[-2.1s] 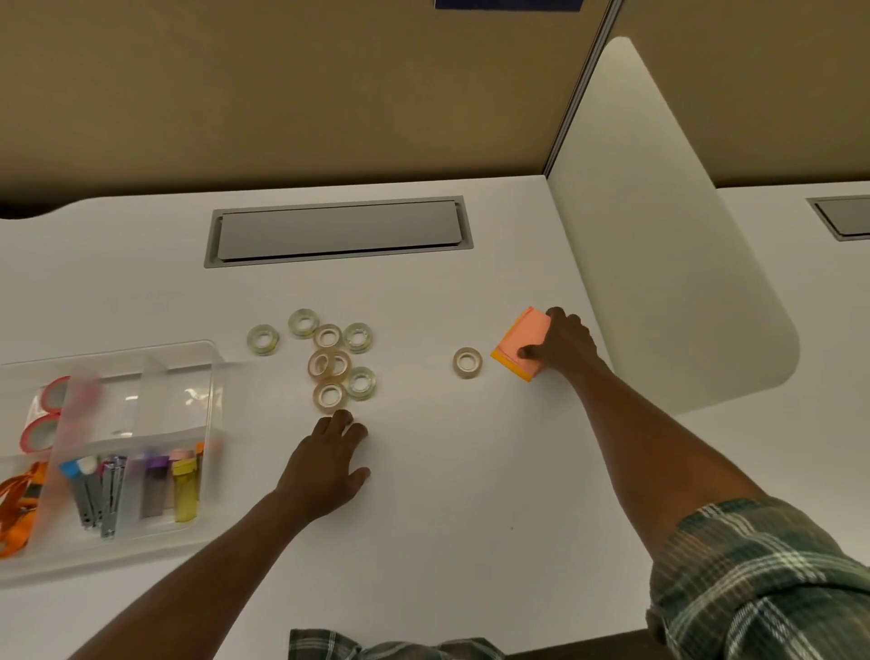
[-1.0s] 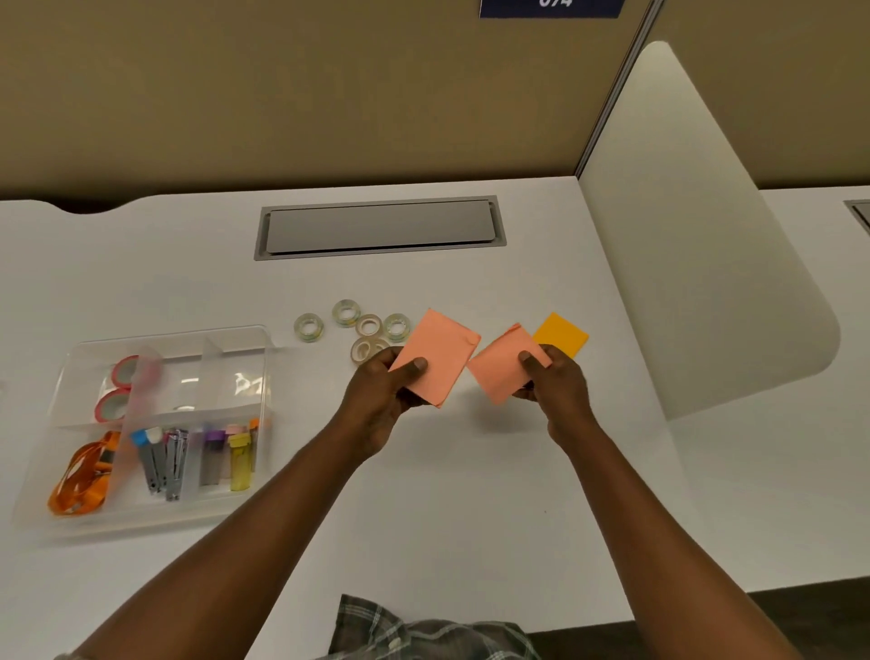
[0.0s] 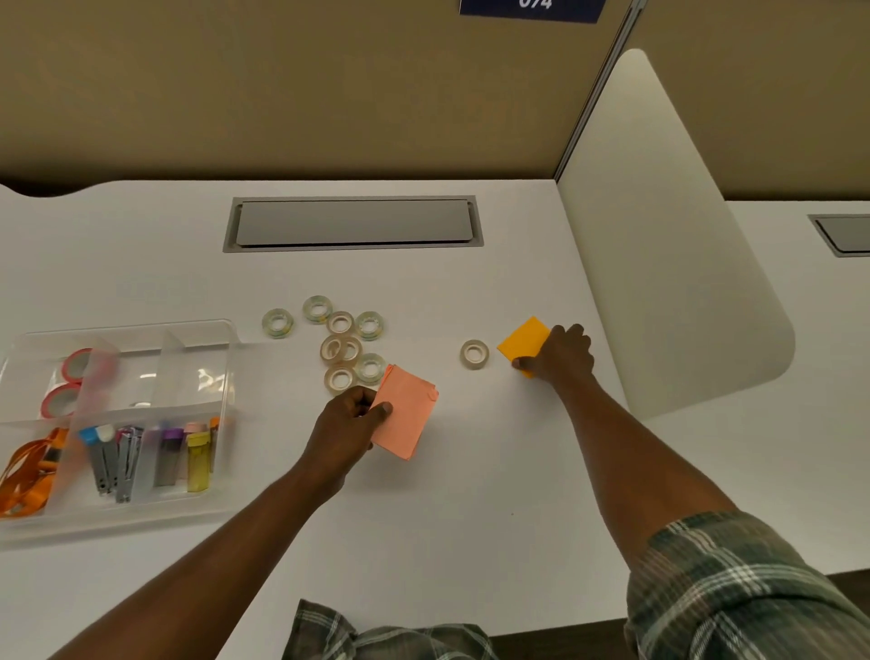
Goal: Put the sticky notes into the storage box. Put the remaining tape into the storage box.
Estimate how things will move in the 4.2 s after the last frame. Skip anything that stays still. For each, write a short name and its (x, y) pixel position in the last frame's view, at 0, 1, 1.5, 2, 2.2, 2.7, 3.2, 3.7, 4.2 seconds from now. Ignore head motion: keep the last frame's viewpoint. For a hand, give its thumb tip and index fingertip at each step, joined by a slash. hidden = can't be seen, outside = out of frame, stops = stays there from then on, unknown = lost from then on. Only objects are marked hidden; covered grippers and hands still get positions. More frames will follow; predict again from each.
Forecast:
large pink sticky note pad: (401, 411) (402, 430) (364, 454) (338, 419) (275, 408) (134, 367) (156, 370) (149, 377) (140, 379)
orange sticky note pad: (526, 343) (397, 400) (341, 461) hidden hidden hidden hidden hidden hidden
left hand: (387, 404)/(385, 410) (374, 428)/(371, 415) (332, 462)/(338, 445) (293, 435)/(296, 425) (218, 429)/(223, 414) (68, 393)/(75, 385) (96, 384)/(105, 390) (120, 381)/(109, 366) (229, 403)/(221, 387)
right hand: (514, 366)/(555, 344) (424, 424)/(409, 405) (389, 463)/(374, 445) (351, 422)/(346, 412) (279, 411)/(283, 396) (166, 416)/(196, 381) (169, 435)/(200, 389) (193, 412)/(219, 376) (365, 408)/(371, 379)

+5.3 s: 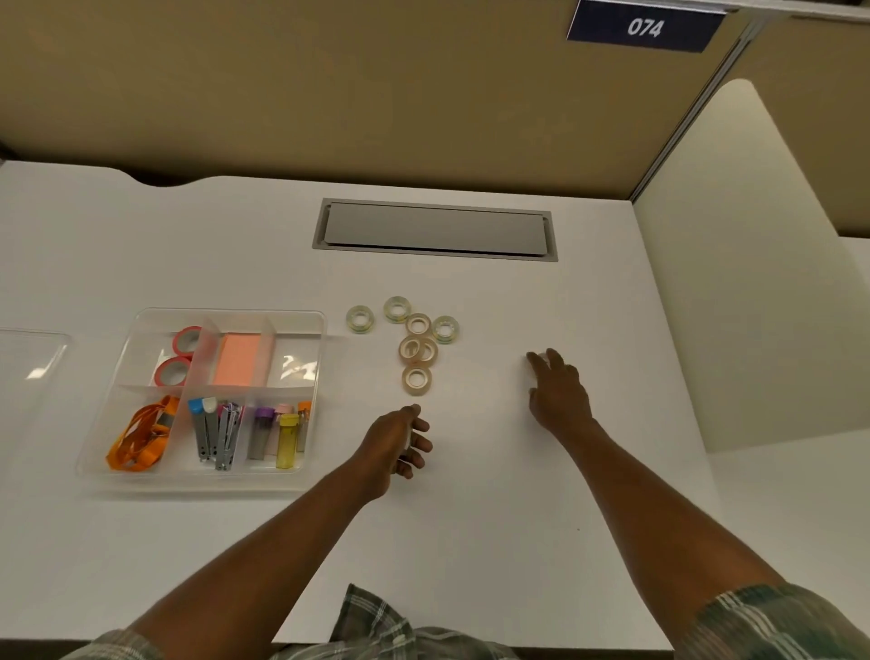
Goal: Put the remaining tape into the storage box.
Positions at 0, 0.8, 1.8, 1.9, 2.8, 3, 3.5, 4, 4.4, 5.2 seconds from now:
tan clear tape roll: (419, 325) (419, 325) (419, 325) (419, 325) (419, 325) (419, 325) (419, 325) (419, 325) (419, 325) (415, 362)
tan clear tape roll: (411, 350) (411, 350) (411, 350) (411, 350) (405, 356) (383, 356) (277, 362) (279, 369) stops
tan clear tape roll: (427, 351) (427, 351) (427, 351) (427, 351) (427, 351) (427, 351) (427, 351) (427, 351) (425, 360) (456, 423)
tan clear tape roll: (416, 380) (416, 380) (413, 378) (419, 394) (451, 431) (438, 406) (301, 343) (299, 352) stops
tan clear tape roll: hidden (330, 340) (305, 353) (305, 353) (305, 353) (305, 353) hidden hidden hidden hidden
left hand: (414, 411)/(424, 433) (298, 374)/(269, 327) (345, 384)/(339, 364) (366, 394)/(361, 372) (418, 395)/(414, 374) (390, 401)/(386, 373) (294, 394)/(285, 376) (305, 379)/(299, 368) (384, 369)/(378, 349) (427, 400)/(418, 380)
right hand: (540, 393)/(533, 362) (306, 354)/(315, 321) (408, 417)/(415, 393) (418, 435)/(424, 410) (445, 442)/(456, 432) (423, 413)/(434, 407) (303, 359)/(302, 347) (335, 352)/(341, 339) (411, 401)/(415, 373) (452, 439)/(457, 406)

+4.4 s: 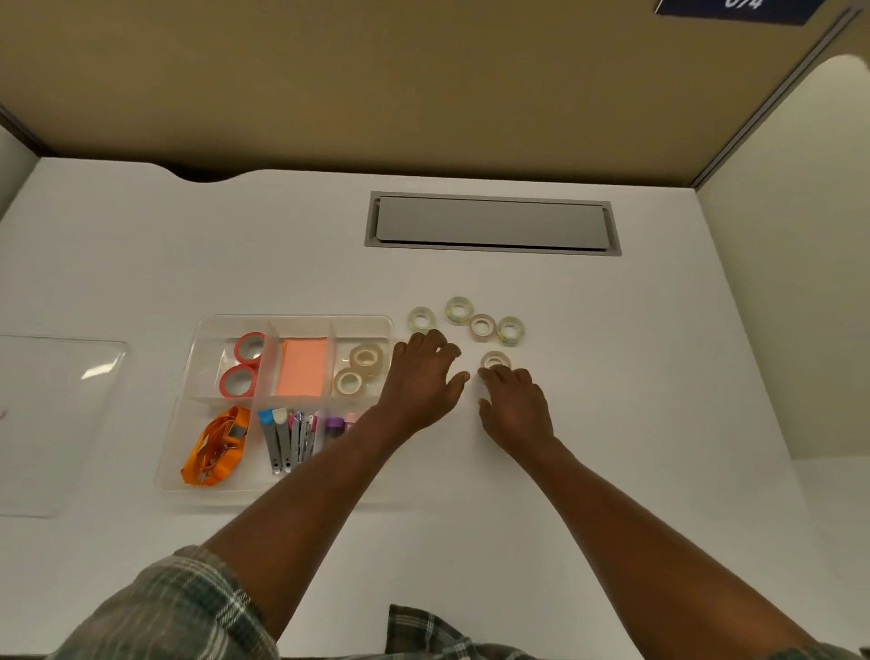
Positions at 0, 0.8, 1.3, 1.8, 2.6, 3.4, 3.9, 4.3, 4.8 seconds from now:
greenish clear tape roll: (421, 320) (421, 320) (421, 320) (421, 320) (421, 320) (421, 317) (448, 365) (473, 408) (367, 367)
tan clear tape roll: (481, 327) (484, 365) (429, 363) (353, 367) (353, 367) hidden hidden hidden hidden
greenish clear tape roll: (510, 331) (510, 331) (510, 331) (510, 331) (510, 331) (511, 331) (513, 378) (491, 419) (404, 371)
tan clear tape roll: (495, 363) (532, 430) (463, 366) (365, 349) (355, 346) hidden hidden hidden hidden
left hand: (466, 377)/(455, 355) (504, 407)/(490, 385) (450, 410)/(441, 380) (375, 405)/(367, 379) (381, 398)/(376, 381) (466, 361)/(444, 336) (441, 401)/(453, 386) (465, 419)/(473, 390) (370, 388)/(359, 355)
right hand: (486, 407)/(488, 378) (532, 448)/(534, 413) (460, 370)/(468, 354) (360, 359)/(357, 336) (367, 355)/(363, 333) (510, 376)/(521, 332) (511, 396)/(520, 378) (481, 427)/(493, 416) (399, 382)/(407, 376)

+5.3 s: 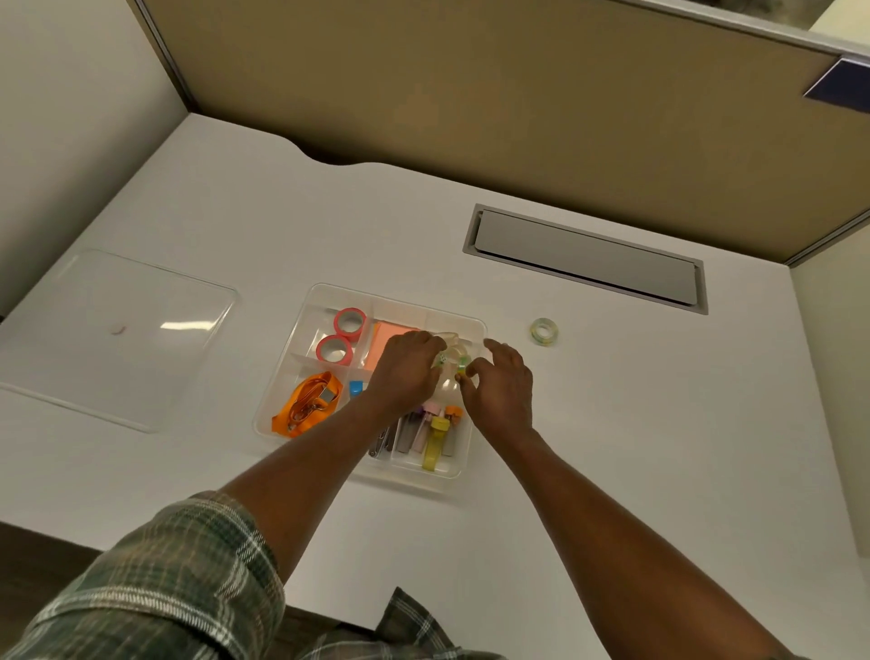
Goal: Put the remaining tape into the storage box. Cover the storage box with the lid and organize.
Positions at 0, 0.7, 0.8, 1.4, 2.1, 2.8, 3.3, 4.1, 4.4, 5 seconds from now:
greenish clear tape roll: (544, 331) (541, 331) (542, 332) (451, 337) hidden hidden hidden hidden hidden hidden
clear plastic lid: (118, 333) (118, 333) (118, 333) (118, 333) (118, 333) (145, 340) (315, 208) (471, 369) (461, 401) (457, 415)
left hand: (443, 368)/(443, 345) (430, 410)/(408, 361) (432, 409)/(408, 359) (434, 409)/(410, 361) (250, 360)/(233, 342) (185, 373)/(185, 362) (260, 280)/(248, 282) (382, 397)/(371, 394) (361, 422)/(360, 412) (356, 424)/(356, 414)
right hand: (463, 377)/(470, 373) (531, 365)/(548, 339) (535, 360)/(548, 339) (449, 354)/(457, 342) (442, 398)/(481, 364) (450, 412)/(476, 369) (489, 438)/(517, 387) (594, 462)/(581, 457) (569, 495)/(562, 483) (553, 490)/(550, 483)

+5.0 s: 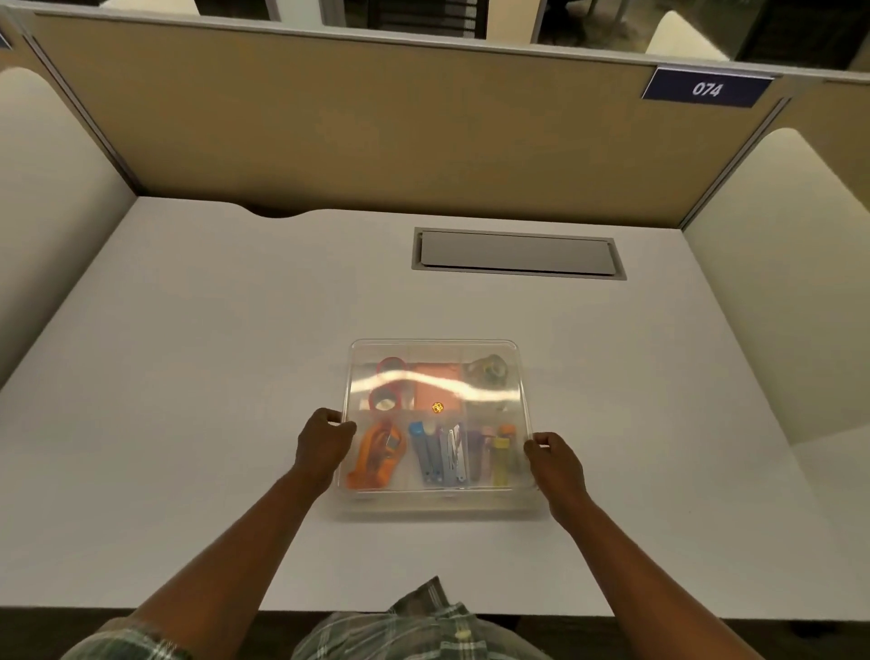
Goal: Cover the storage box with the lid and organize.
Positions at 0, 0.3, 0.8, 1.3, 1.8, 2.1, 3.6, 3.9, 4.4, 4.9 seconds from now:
clear plastic lid: (438, 411) (438, 410) (439, 414) (438, 410) (436, 412) (436, 410) (435, 413) (436, 413) (436, 414) (418, 412)
clear compartment storage box: (438, 426) (438, 426) (438, 426) (438, 426) (438, 426) (438, 426) (438, 426) (438, 426) (438, 426) (419, 424)
left hand: (347, 428)/(345, 421) (354, 364)/(354, 371) (360, 330)/(363, 358) (371, 332)/(356, 336) (411, 438)/(362, 391) (411, 435)/(362, 388) (415, 379)/(395, 331) (405, 381)/(373, 340) (420, 464)/(369, 406) (405, 457)/(360, 409)
right hand: (529, 442)/(526, 439) (520, 387)/(514, 387) (510, 329)/(502, 355) (505, 332)/(510, 342) (481, 415)/(524, 386) (481, 414)/(524, 385) (450, 377)/(466, 331) (463, 375)/(487, 336) (476, 431)/(504, 385) (461, 422)/(490, 378)

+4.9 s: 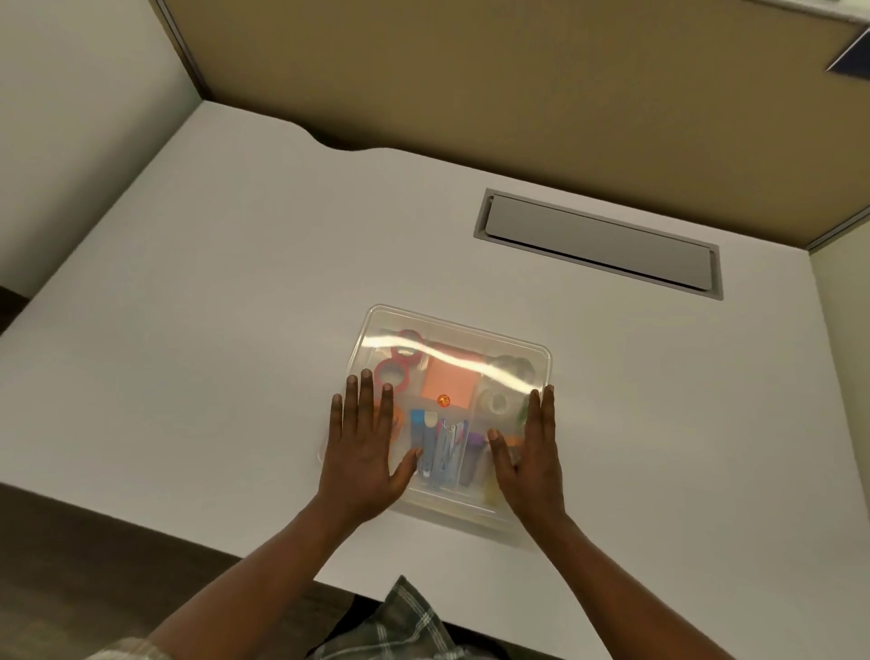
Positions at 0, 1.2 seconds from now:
clear plastic lid: (443, 404) (214, 309)
clear compartment storage box: (442, 415) (222, 326)
left hand: (418, 450)/(381, 387) (216, 359)/(181, 310)
right hand: (489, 427)/(533, 386) (261, 364)/(294, 307)

